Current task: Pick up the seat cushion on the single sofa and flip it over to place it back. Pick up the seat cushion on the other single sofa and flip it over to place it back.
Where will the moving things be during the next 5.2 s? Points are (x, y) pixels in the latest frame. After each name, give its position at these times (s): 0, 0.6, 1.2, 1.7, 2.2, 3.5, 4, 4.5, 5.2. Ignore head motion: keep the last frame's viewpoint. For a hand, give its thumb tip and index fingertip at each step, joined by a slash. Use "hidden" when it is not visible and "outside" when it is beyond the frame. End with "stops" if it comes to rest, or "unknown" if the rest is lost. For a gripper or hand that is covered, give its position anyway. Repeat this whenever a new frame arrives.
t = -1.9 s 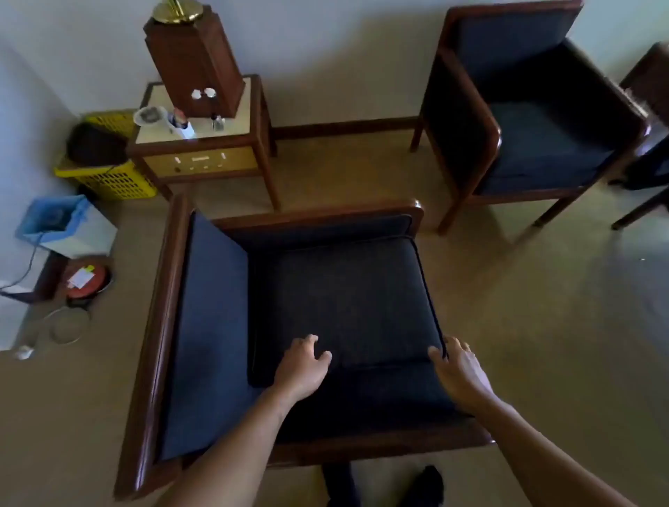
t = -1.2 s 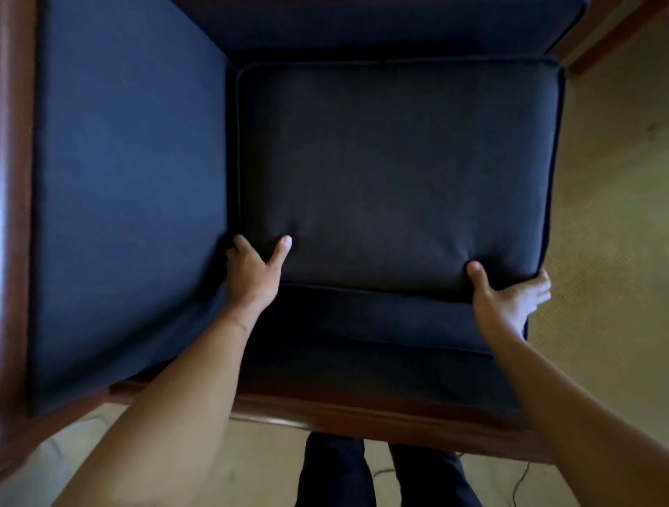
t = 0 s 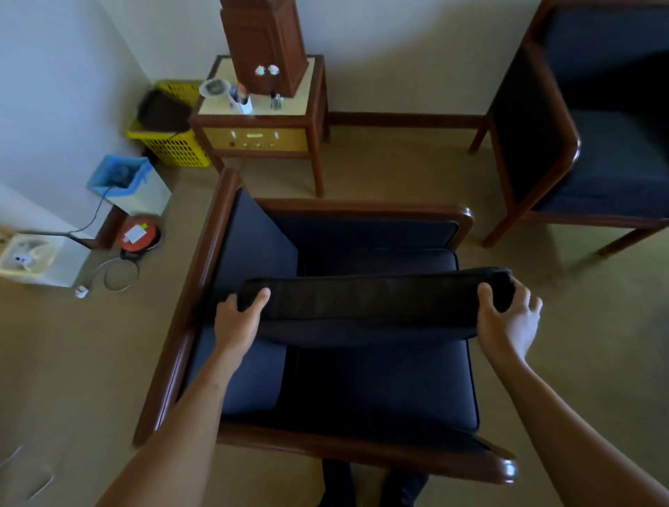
dark navy armchair cushion: (371, 308) (371, 291) (434, 318) (389, 293) (312, 288) (283, 292) (283, 292) hidden hidden
left hand: (266, 282)/(254, 298) (253, 284)/(265, 274) (297, 358)/(301, 346) (289, 411)/(286, 394) (246, 407)/(242, 393) (256, 301)/(219, 309) (454, 115)/(423, 99) (662, 52)/(637, 35) (639, 83)/(617, 77)
right hand: (486, 285)/(509, 281) (479, 263)/(488, 264) (534, 232)/(530, 233) (443, 180)/(441, 175) (312, 172)/(318, 164) (301, 193)/(297, 180) (522, 86)/(506, 76) outside outside

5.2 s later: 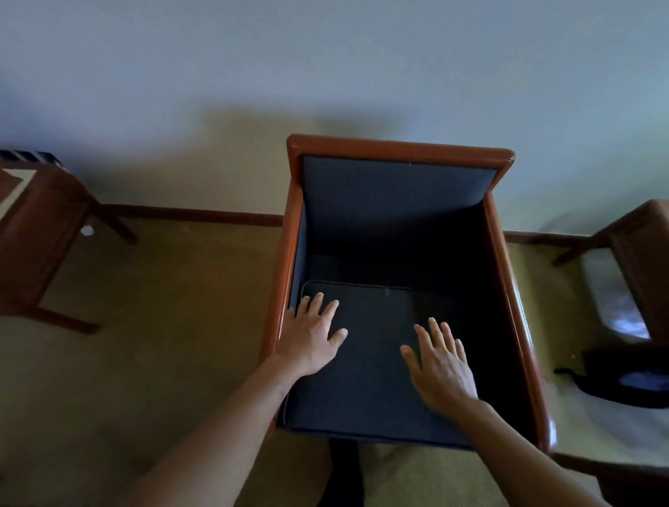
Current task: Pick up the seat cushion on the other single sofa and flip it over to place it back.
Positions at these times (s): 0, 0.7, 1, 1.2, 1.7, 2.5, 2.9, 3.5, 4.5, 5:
dark navy armchair cushion: (382, 361) (385, 385) (384, 382) (382, 381) (409, 332) (417, 327) (444, 312) (383, 255) (424, 259) (460, 231)
left hand: (346, 326)/(335, 295) (362, 310)/(347, 290) (362, 308)/(351, 294) (362, 309)/(351, 294) (371, 292)/(368, 258) (325, 345)/(308, 264) (360, 319)/(348, 247) (496, 274)/(518, 213) (357, 266)/(353, 206) (491, 207)/(509, 102)
right hand: (407, 344)/(420, 321) (393, 296)/(403, 291) (395, 288)/(393, 287) (399, 288)/(400, 290) (430, 270)/(432, 264) (405, 351)/(420, 292) (447, 337)/(463, 283) (473, 308)/(493, 238) (452, 276)/(464, 212) (547, 271)/(562, 194)

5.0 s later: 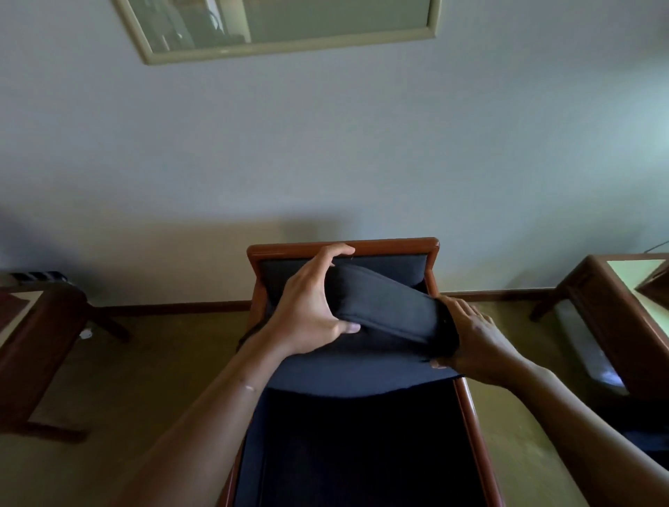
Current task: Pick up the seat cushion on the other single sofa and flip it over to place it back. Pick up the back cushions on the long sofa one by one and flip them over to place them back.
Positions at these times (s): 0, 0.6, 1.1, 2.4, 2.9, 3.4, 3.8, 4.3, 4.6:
dark navy armchair cushion: (361, 335) (354, 343) (345, 338) (348, 269) (349, 283) (341, 292) (341, 292) (341, 292) hidden
left hand: (355, 328)/(350, 256) (343, 341)/(329, 303) (272, 333)/(266, 325) (282, 250)/(258, 248) (277, 266)/(259, 265) (351, 277)/(352, 261) (587, 384)/(588, 350) outside outside
right hand: (428, 365)/(436, 296) (407, 305)/(410, 291) (403, 295)/(407, 282) (422, 241)/(427, 244) (410, 255)/(417, 258) (440, 287)/(450, 274) outside outside outside

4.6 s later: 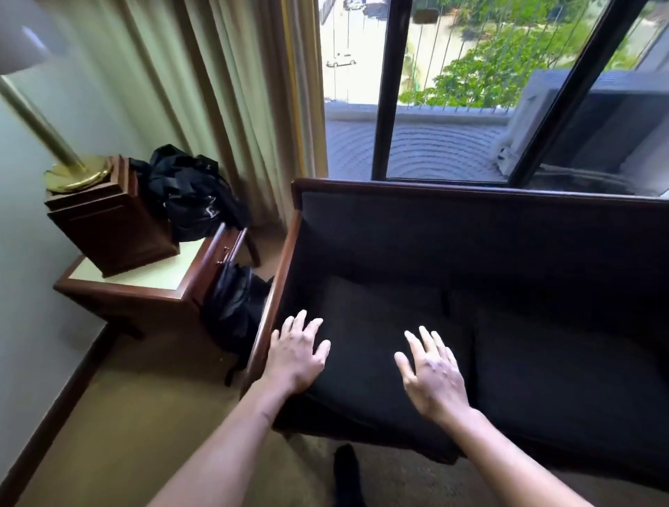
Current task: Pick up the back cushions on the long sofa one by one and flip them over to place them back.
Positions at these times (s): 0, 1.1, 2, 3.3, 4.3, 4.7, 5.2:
black zippered sofa back cushion: (382, 361) (381, 367) (397, 300) (387, 273) (422, 248) (378, 267) (391, 287)
left hand: (327, 338)/(318, 314) (342, 296)/(324, 298) (318, 310)/(297, 275) (357, 269)/(348, 208) (422, 216)/(400, 181) (458, 254)/(448, 221) (359, 246)/(343, 235)
right hand: (400, 353)/(409, 330) (418, 305)/(420, 312) (400, 296)/(402, 264) (411, 266)/(414, 207) (455, 222)/(465, 184) (488, 214)/(483, 215) (489, 236)/(490, 239)

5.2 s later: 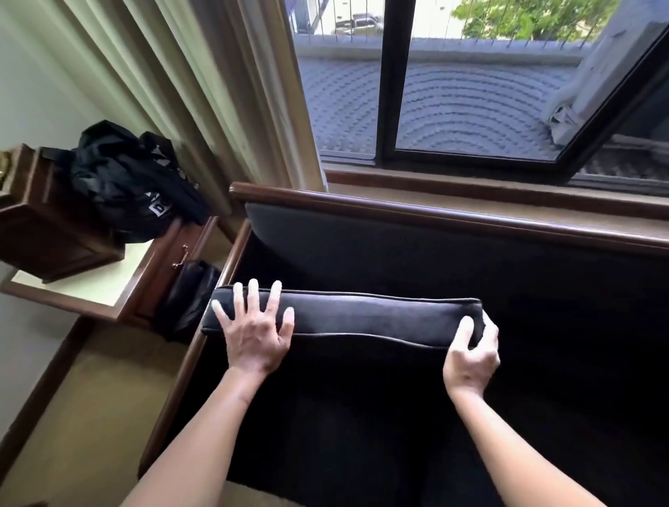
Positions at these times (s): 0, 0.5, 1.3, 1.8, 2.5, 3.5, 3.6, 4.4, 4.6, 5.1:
black zippered sofa back cushion: (350, 335) (351, 301) (350, 268) (329, 258) stops
black zippered sofa back cushion: (554, 450) (554, 450) (554, 450) (554, 450) (537, 497) (563, 450) (574, 454) (625, 503) (542, 465) (563, 462)
left hand: (286, 311)/(272, 288) (242, 249)/(226, 239) (261, 211)/(255, 205) (415, 314)/(405, 297) (495, 396)/(442, 382) (452, 422)/(438, 406) (464, 432)/(436, 394) outside/(483, 438) outside/(611, 438) outside/(611, 412)
right hand: (471, 321)/(477, 315) (465, 286)/(468, 286) (438, 234)/(450, 243) (525, 341)/(529, 333) (654, 452)/outside outside outside outside/(624, 461) outside outside

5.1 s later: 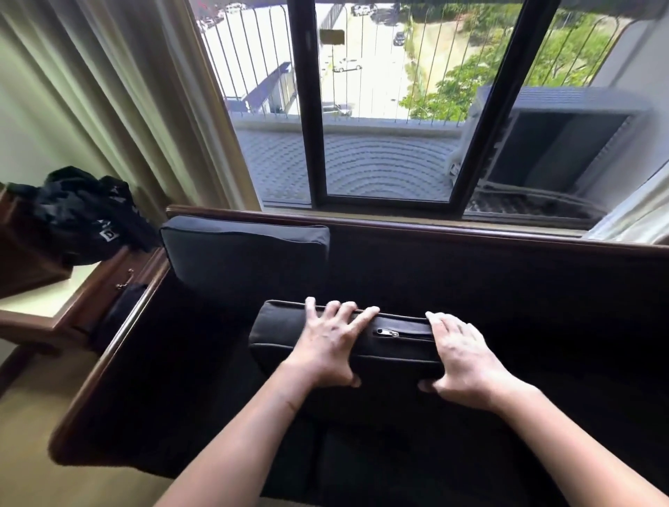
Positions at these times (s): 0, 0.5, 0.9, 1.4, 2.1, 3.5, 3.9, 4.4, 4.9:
black zippered sofa back cushion: (366, 355) (369, 366) (407, 364) (385, 373) (410, 358) (408, 294) (391, 290) stops
black zippered sofa back cushion: (619, 463) (619, 463) (619, 463) (619, 463) (619, 463) (619, 463) (619, 463) (619, 463) (629, 481)
left hand: (361, 385)/(373, 304) (279, 374)/(277, 310) (335, 377)/(325, 314) (482, 389)/(487, 345) (351, 304)/(328, 297) (368, 263)/(360, 242) (479, 304)/(470, 289) (570, 394)/(532, 384) (562, 385)/(517, 388)
right hand: (415, 383)/(430, 309) (317, 369)/(341, 307) (388, 366)/(407, 309) (518, 357)/(525, 338) (518, 326)/(525, 328) (496, 259)/(502, 263) (558, 310)/(556, 307) outside outside

